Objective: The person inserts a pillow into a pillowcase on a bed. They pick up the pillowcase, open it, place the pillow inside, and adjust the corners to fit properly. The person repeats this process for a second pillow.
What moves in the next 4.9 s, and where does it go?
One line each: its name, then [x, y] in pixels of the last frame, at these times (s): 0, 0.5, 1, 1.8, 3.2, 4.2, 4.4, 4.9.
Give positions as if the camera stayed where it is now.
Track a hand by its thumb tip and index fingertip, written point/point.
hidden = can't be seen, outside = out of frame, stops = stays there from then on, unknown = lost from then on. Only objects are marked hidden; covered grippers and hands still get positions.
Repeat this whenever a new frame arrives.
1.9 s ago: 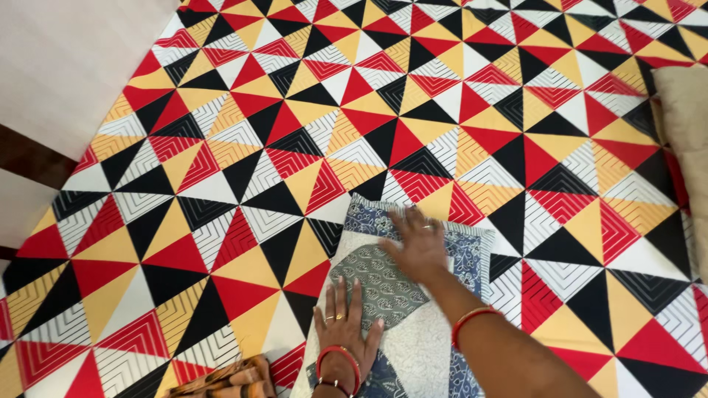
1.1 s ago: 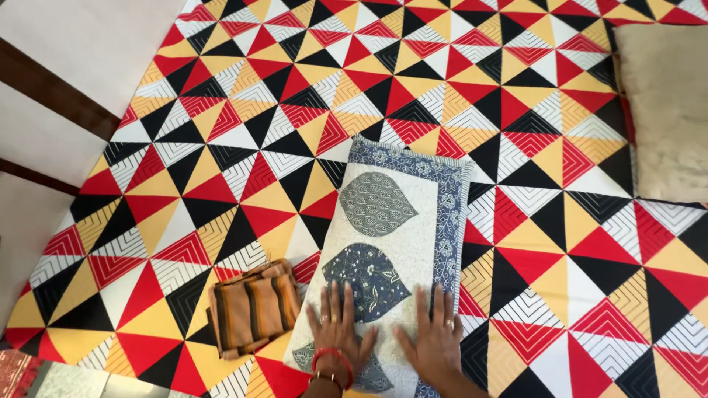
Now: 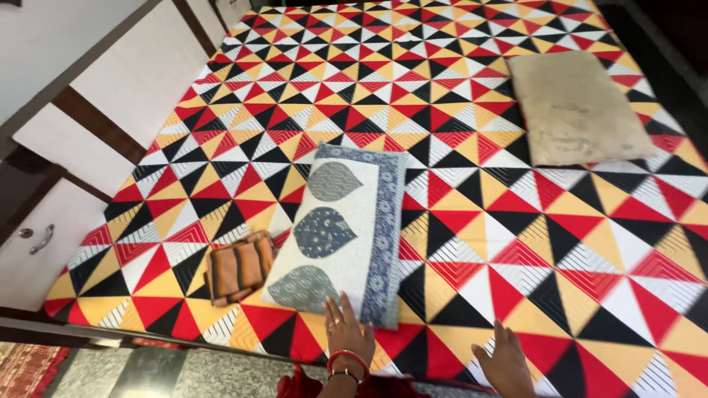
left hand: [369, 327]/[338, 294] [451, 325]/[401, 281] [526, 352]/[490, 279] outside unknown
right hand: [473, 347]/[500, 321] outside/[583, 395] outside outside unknown

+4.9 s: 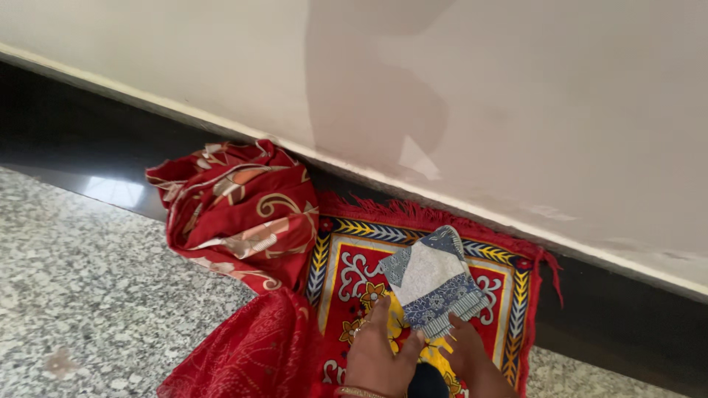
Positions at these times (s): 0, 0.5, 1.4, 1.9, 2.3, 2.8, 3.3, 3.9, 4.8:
blue and white leaf-print pillowcase: [433, 281] [423, 266] hidden hidden hidden hidden hidden hidden hidden
left hand: [417, 338]/[380, 298] [421, 358]/[377, 312] unknown
right hand: [461, 316]/[452, 318] [427, 287]/[425, 284] unknown

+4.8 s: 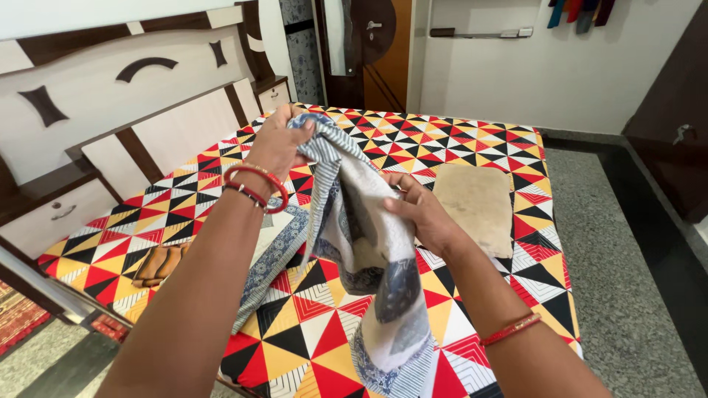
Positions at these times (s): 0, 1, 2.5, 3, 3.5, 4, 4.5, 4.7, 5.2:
blue and white leaf-print pillowcase: [365, 249] [310, 170] [354, 196] [361, 199] [365, 220] [365, 258] [368, 235] [359, 211] [342, 195]
left hand: [313, 120]/[307, 120] [269, 66]/[270, 57] [367, 240]/[368, 232] [366, 239]/[378, 237] [372, 256]/[376, 257] [361, 249]/[366, 242] [293, 207]/[290, 216] [277, 219]/[255, 211] [262, 182]/[270, 181]
right hand: [387, 200]/[382, 181] [346, 219]/[351, 218] [385, 202]/[376, 216] [384, 232]/[387, 231] [376, 271]/[372, 259] [399, 314]/[399, 303] [433, 228]/[459, 210] [413, 167]/[438, 135] [406, 113]/[403, 86]

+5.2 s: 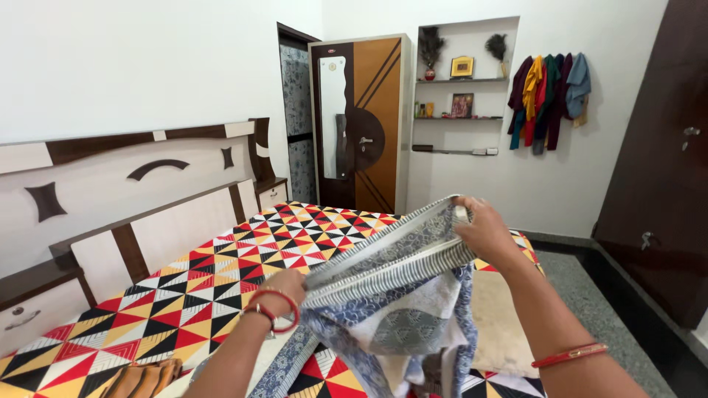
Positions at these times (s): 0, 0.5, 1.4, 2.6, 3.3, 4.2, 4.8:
blue and white leaf-print pillowcase: [393, 310] [376, 268] [373, 273] [386, 334] [382, 362] [376, 350] [376, 350]
bare beige pillow: [500, 323] [500, 323] [500, 323] [500, 323] [500, 323] [488, 287] [526, 302]
left hand: [299, 292]/[305, 290] [300, 183]/[307, 174] [323, 200]/[316, 180] [351, 388]/[332, 369] [397, 376]/[375, 374] [464, 314]/[448, 319] [481, 331]/[478, 342]
right hand: [461, 226]/[454, 200] [505, 194]/[485, 198] [456, 203]/[453, 176] [480, 361]/[471, 333] [510, 394]/outside [512, 315]/[515, 321] [554, 293]/[554, 293]

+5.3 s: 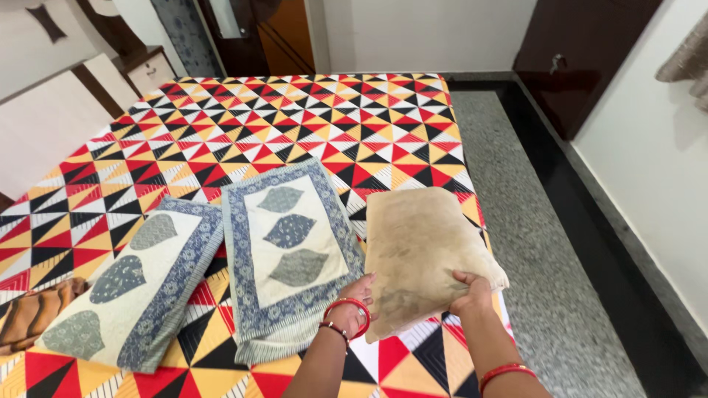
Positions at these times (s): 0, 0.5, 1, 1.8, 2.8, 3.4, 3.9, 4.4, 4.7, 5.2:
blue and white leaf-print pillowcase: [291, 243] [291, 243] [291, 243] [291, 243] [291, 243] [291, 243] [295, 237] [295, 232] [297, 227] [294, 224]
bare beige pillow: [423, 254] [437, 340] [436, 367] [436, 367] [440, 343] [433, 322] [369, 361] [351, 367] [335, 383] [340, 391]
left hand: [373, 275]/[368, 284] [351, 344]/[359, 342] outside [308, 340]/[322, 342] [384, 329]/[378, 335] [348, 335]/[336, 328] [277, 351]/[279, 337] [271, 346]/[274, 324] [261, 312]/[264, 309] [234, 287]/[248, 272]
right hand: [455, 273]/[450, 266] [476, 379]/[467, 362] outside [575, 368]/[579, 378] [472, 311]/[480, 319] [447, 295]/[462, 275] [354, 347]/[363, 307] [333, 355]/[337, 309] [318, 374]/[322, 335] [343, 368]/[340, 330]

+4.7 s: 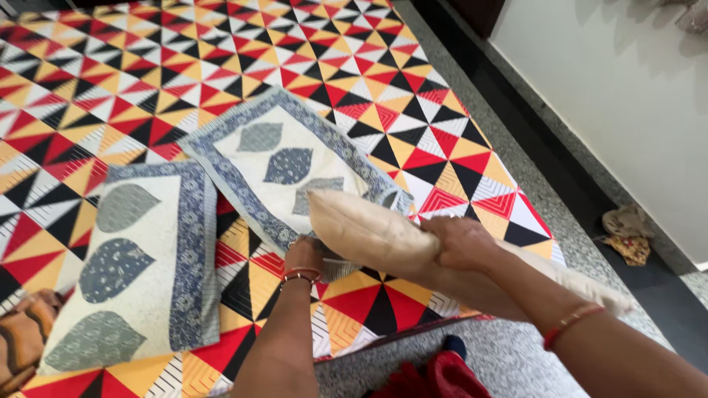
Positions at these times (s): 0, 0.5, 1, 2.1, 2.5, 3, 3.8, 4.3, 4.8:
blue and white leaf-print pillowcase: [290, 171] [286, 169] [265, 146] [302, 124] [297, 120] [334, 117] [320, 128] [335, 145] [328, 146]
bare beige pillow: [454, 260] [467, 261] [434, 216] [433, 174] [428, 168] [421, 185] [414, 181] [407, 195] [396, 200]
left hand: [319, 247]/[319, 245] [289, 229]/[297, 210] [301, 180]/[300, 154] [364, 153]/[345, 133] [368, 111]/[359, 103] [389, 141]/[379, 133] [376, 148]/[375, 141] [381, 159]/[347, 163] [366, 175]/[360, 193]
right hand: [440, 256]/[424, 228] [468, 240]/[446, 214] [433, 197]/[415, 173] [430, 156]/[425, 134] [430, 152]/[427, 135] [396, 151]/[400, 139] [363, 117]/[358, 115] [416, 167]/[409, 163] [405, 156]/[402, 163]

